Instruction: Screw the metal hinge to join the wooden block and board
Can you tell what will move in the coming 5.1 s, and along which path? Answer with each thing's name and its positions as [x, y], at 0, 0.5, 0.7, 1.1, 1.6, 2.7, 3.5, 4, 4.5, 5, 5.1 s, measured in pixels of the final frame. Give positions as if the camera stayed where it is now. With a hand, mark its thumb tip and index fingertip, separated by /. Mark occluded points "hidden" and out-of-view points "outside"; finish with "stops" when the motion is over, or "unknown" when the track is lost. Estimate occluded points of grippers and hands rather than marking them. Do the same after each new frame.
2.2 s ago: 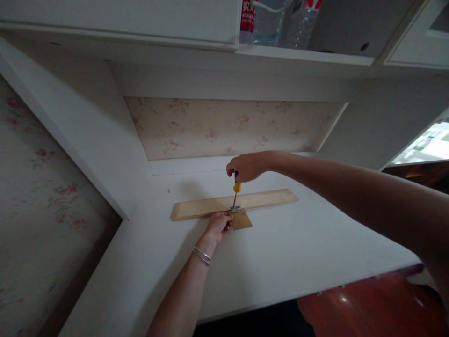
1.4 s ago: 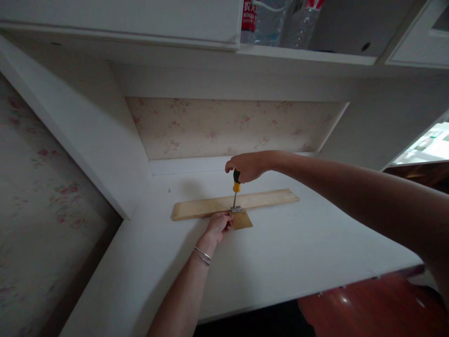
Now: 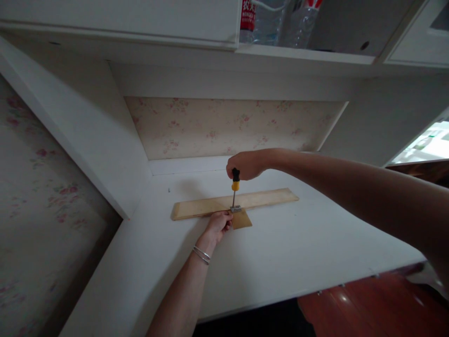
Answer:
right hand: [238, 180]/[231, 179] [224, 174]/[230, 173] [230, 177]/[228, 173] [233, 181]/[227, 178] [229, 178]/[229, 176] [230, 181]/[226, 174] [228, 177]/[228, 171] [234, 178]/[227, 175] [230, 177]/[229, 173] [233, 176]/[224, 168] [236, 180]/[222, 170]

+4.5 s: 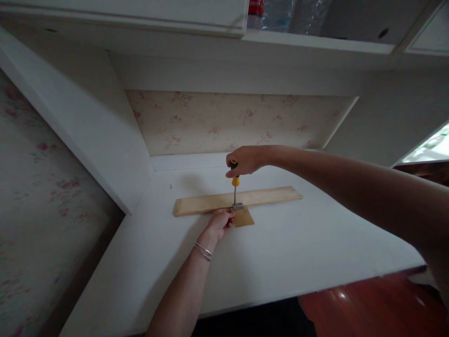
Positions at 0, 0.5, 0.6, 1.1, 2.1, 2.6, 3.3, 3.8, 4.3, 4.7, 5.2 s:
yellow and black screwdriver: [236, 182] [240, 183] [240, 183] [239, 180] [277, 185] [279, 192] [279, 200] [277, 202] [276, 201] [273, 199] [261, 172]
small metal screw: hidden hidden hidden hidden hidden hidden [210, 182] [171, 184] [172, 186] [175, 184] [180, 182]
left hand: [236, 216]/[235, 215] [236, 216]/[235, 215] [236, 215]/[235, 215] [237, 215]/[235, 215] [240, 208]/[246, 208] [240, 205]/[241, 210] [209, 180]/[208, 183] [169, 183]/[168, 184] [172, 185]/[170, 187] [184, 183]/[182, 185] [258, 180]/[258, 168]
right hand: [234, 174]/[232, 170] [237, 174]/[228, 165] [240, 177]/[226, 167] [244, 173]/[234, 172] [293, 188]/[291, 185] [293, 196]/[293, 193] [297, 196]/[294, 197] [294, 196]/[292, 196] [294, 196]/[291, 196] [290, 192]/[288, 193] [254, 167]/[253, 168]

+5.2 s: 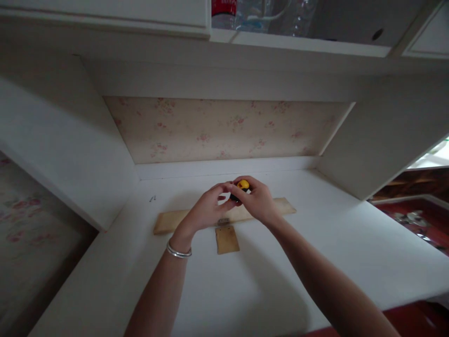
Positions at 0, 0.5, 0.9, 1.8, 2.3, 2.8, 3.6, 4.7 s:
yellow and black screwdriver: [241, 191] [213, 189] [217, 190] [216, 192] [218, 192] [218, 193] [222, 191] [222, 192]
left hand: [236, 201]/[238, 186] [218, 189]/[211, 171] [222, 190]/[214, 174] [223, 192]/[215, 172] [222, 192]/[220, 175] [221, 190]/[220, 173] [228, 190]/[223, 171] [226, 198]/[223, 187]
right hand: [231, 186]/[232, 185] [244, 201]/[242, 200] [246, 219]/[244, 214] [247, 222]/[244, 216] stops

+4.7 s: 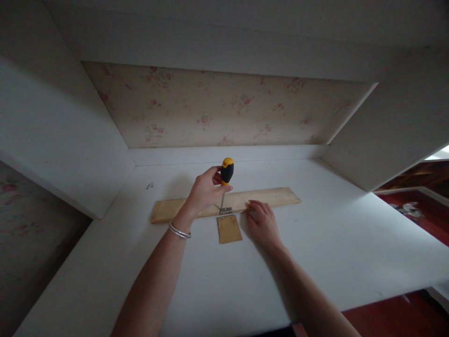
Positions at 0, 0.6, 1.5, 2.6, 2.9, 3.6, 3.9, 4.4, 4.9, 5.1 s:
left hand: [231, 187]/[227, 175] [230, 189]/[226, 175] [230, 192]/[232, 182] [235, 182]/[226, 166] [234, 177]/[232, 164] [233, 179]/[228, 158] [233, 176]/[227, 157] [230, 175]/[223, 156] [233, 178]/[226, 159] [232, 177]/[228, 160]

